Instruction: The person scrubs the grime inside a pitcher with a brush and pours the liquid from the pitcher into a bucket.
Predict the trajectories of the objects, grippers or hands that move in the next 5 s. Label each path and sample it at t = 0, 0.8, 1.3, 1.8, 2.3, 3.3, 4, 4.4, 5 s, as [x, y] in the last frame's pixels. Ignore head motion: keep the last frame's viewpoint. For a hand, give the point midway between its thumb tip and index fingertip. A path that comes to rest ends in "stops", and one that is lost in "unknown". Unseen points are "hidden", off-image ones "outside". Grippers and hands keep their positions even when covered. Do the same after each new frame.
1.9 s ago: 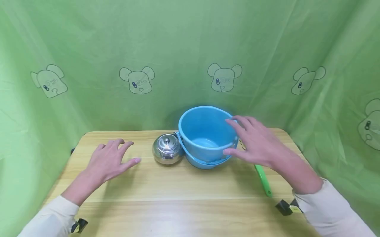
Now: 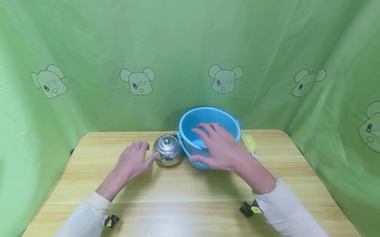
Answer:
stainless steel teapot: [168, 151] [168, 151] [169, 151] [167, 152] [163, 154] [158, 159] [155, 163] [154, 164] [151, 166]
round steel teapot lid with knob: [167, 144] [167, 144] [168, 143] [166, 145] [163, 146] [157, 151] [154, 155] [152, 156] [150, 158]
left hand: [162, 151] [168, 152] [168, 152] [165, 153] [161, 155] [154, 160] [149, 163] [148, 165] [145, 168]
right hand: [200, 143] [192, 145] [188, 147] [185, 149] [182, 149] [179, 147] [177, 149] [173, 148] [171, 150]

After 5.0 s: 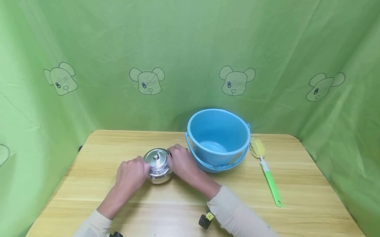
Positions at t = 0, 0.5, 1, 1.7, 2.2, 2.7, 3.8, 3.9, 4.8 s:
stainless steel teapot: [158, 167] [158, 169] [159, 172] [163, 176] [167, 180] [171, 182] [179, 184] [179, 184] [185, 186]
round steel teapot lid with knob: [157, 159] [156, 161] [157, 164] [161, 168] [165, 172] [169, 174] [178, 176] [178, 176] [184, 178]
left hand: [152, 168] [151, 171] [152, 174] [156, 175] [160, 178] [164, 181] [172, 182] [173, 182] [178, 183]
right hand: [178, 152] [178, 156] [179, 159] [184, 164] [188, 168] [192, 171] [201, 174] [202, 174] [207, 176]

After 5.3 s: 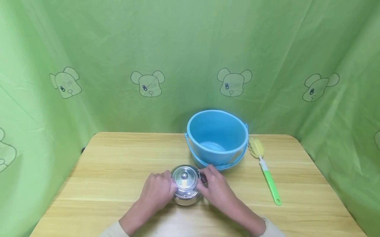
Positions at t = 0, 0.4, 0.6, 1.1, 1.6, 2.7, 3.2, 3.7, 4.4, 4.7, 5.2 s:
right hand: [208, 176] [208, 175] [208, 175] [207, 172] [201, 171] [192, 173] [191, 173] [191, 173] [194, 172] [195, 171] [197, 170]

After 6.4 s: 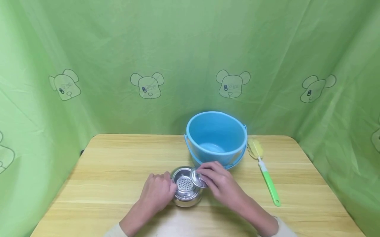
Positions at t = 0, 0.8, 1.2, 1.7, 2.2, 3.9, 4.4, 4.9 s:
round steel teapot lid with knob: [200, 178] [207, 179] [211, 179] [216, 179] [223, 179] [232, 181] [229, 183] [222, 185]
right hand: [209, 173] [216, 175] [220, 176] [225, 177] [232, 176] [240, 178] [236, 179] [230, 180]

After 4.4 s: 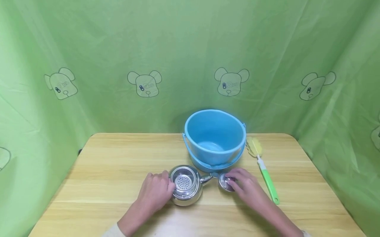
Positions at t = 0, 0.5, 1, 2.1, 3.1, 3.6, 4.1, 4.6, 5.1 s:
round steel teapot lid with knob: [227, 182] [220, 184] stops
right hand: [235, 178] [228, 179] [226, 180] [226, 181] [228, 179] [231, 175] [227, 172] [217, 171] [208, 171]

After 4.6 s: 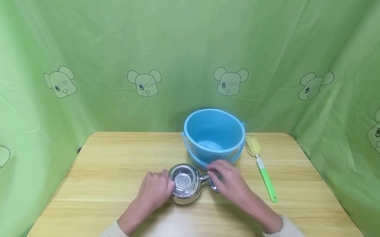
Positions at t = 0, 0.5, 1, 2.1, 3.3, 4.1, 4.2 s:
right hand: [217, 170] [207, 170] [201, 169] [195, 170] [198, 169] [202, 168] [202, 168]

